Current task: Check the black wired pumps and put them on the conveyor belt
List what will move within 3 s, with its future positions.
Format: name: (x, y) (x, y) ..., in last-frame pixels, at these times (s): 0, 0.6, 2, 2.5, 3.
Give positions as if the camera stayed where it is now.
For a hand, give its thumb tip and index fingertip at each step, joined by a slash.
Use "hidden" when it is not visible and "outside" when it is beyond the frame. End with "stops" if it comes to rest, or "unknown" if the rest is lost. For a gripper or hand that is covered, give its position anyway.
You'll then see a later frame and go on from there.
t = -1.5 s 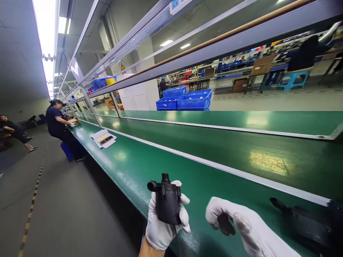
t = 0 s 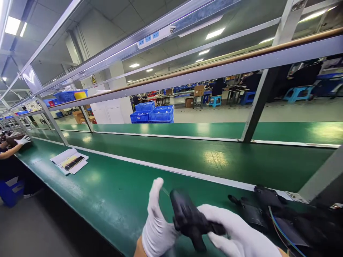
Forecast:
black wired pump: (188, 216) (178, 152) (162, 155) stops
left hand: (179, 219)/(153, 185) (143, 186)/(139, 180) unknown
right hand: (203, 235)/(198, 234) (191, 146)/(194, 160) unknown

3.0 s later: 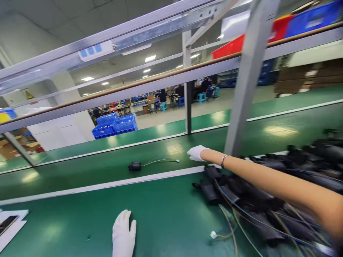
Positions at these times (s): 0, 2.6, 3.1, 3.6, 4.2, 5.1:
black wired pump: (210, 192) (222, 169) (243, 177) (256, 191) (283, 199) (282, 190)
left hand: (132, 218)/(130, 211) (211, 165)/(218, 159) (217, 168)/(251, 177) (266, 206)/(237, 165) (288, 231)/(219, 162) (287, 226)/(218, 159)

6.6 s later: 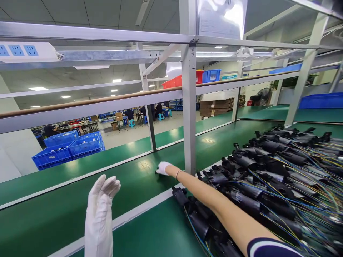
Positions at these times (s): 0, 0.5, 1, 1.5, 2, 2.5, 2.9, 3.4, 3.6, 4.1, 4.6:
black wired pump: (160, 171) (22, 254) stops
black wired pump: (181, 197) (174, 193) (145, 191) (131, 201) (133, 197) (136, 216) (142, 245) (170, 249) outside (176, 252) (176, 244)
left hand: (102, 190)/(103, 177) (126, 182)/(129, 174) unknown
right hand: (154, 169)/(157, 167) (171, 196)/(173, 192) (145, 196)/(143, 180) (145, 253)/(147, 256) (154, 246)/outside outside outside outside outside outside outside/(186, 255)

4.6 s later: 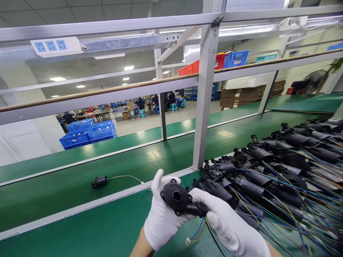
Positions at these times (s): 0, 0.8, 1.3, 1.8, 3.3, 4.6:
black wired pump: (178, 198) (196, 182) (178, 138) hidden (165, 162) (165, 162)
black wired pump: (198, 198) (198, 198) (198, 198) (198, 198) (144, 175) (130, 172)
left hand: (198, 214)/(159, 172) (141, 179)/(132, 161) (136, 173)/(131, 162) (137, 172)/(132, 164) (136, 171)/(151, 169) (121, 170)/(126, 163)
right hand: (204, 216)/(186, 209) (215, 182)/(203, 189) (183, 133)/(184, 143) unknown

